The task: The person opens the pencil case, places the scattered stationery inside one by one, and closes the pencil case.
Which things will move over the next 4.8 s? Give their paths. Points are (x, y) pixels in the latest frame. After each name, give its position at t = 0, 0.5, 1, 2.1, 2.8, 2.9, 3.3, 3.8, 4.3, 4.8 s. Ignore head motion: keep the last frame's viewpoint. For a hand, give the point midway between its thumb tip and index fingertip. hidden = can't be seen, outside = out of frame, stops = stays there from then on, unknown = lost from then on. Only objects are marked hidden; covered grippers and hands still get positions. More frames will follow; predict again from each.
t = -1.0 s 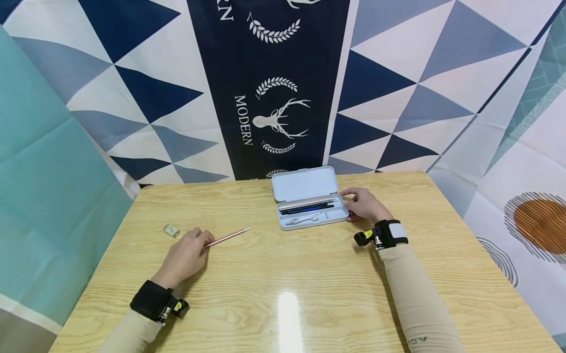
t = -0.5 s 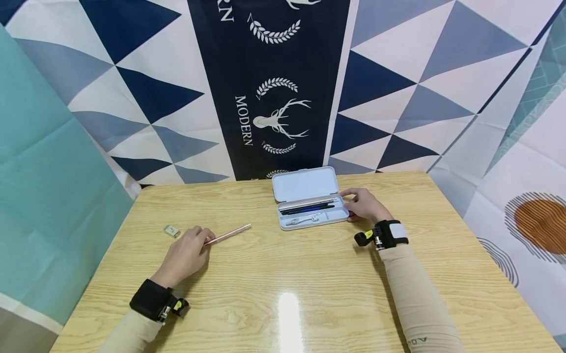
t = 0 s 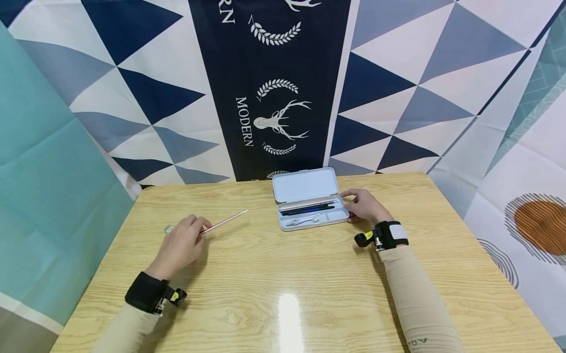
pink pencil: (224, 222) (228, 223) (238, 219) (264, 207) (276, 202) (279, 202) (293, 201) (303, 199) (310, 196) (312, 198)
left hand: (215, 233) (219, 233) (230, 229) (257, 214) (271, 207) (273, 206) (283, 204) (296, 203) (303, 201) (307, 202)

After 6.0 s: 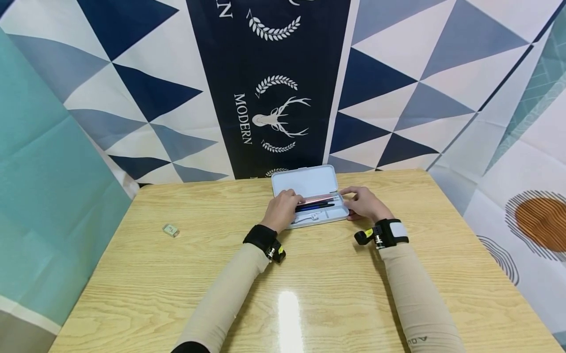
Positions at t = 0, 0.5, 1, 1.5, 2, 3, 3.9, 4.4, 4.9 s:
left hand: (308, 205) (308, 203) (307, 200) (302, 202) (290, 206) (270, 211) (243, 218) (229, 219) (220, 220)

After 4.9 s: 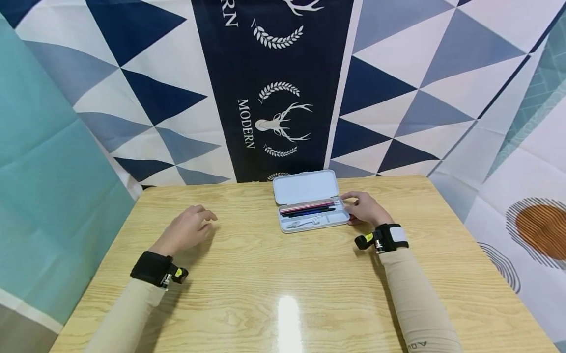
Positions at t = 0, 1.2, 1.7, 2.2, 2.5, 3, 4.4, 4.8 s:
small eraser: (173, 232) (173, 232) (173, 231) (173, 232) (173, 231) (176, 228) (192, 214) (204, 217)
left hand: (222, 222) (182, 228) (183, 231) (182, 234) (182, 234) (184, 232) (201, 215) (213, 218)

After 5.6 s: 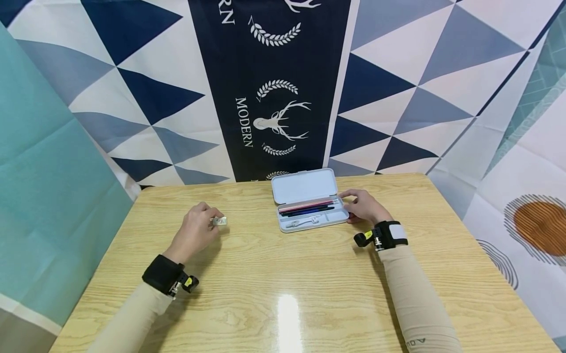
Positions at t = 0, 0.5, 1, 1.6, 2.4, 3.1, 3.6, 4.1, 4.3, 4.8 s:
small eraser: (218, 221) (234, 221) (256, 215) (279, 212) (308, 204) (326, 201) (332, 204) (333, 208) (335, 209) (336, 212)
left hand: (227, 222) (242, 222) (266, 216) (288, 213) (316, 204) (335, 202) (342, 204) (344, 208) (344, 209) (346, 214)

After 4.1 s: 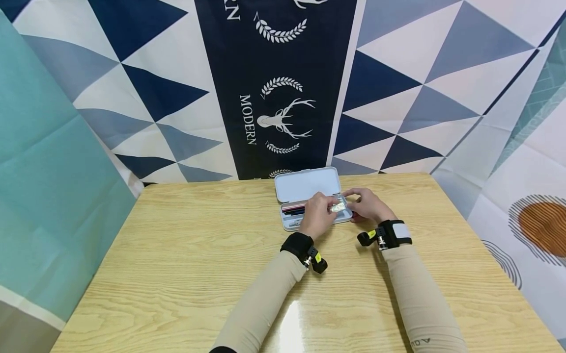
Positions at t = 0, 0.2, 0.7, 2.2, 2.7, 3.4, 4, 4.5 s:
left hand: (347, 207) (348, 208) (349, 213) (347, 209) (344, 205) (321, 207) (293, 204) (291, 212)

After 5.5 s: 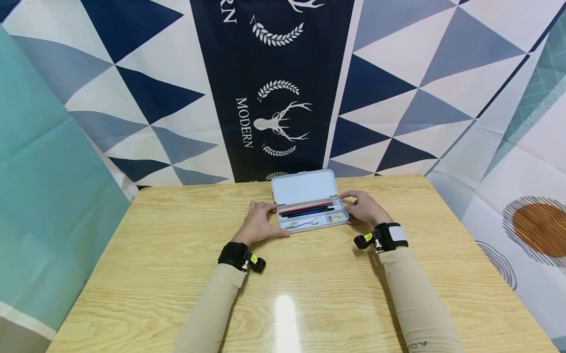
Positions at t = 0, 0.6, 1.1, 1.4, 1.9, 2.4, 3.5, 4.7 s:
right hand: (350, 202) (351, 203) (351, 202) (351, 197) (329, 167) (308, 167) (309, 175) (315, 212)

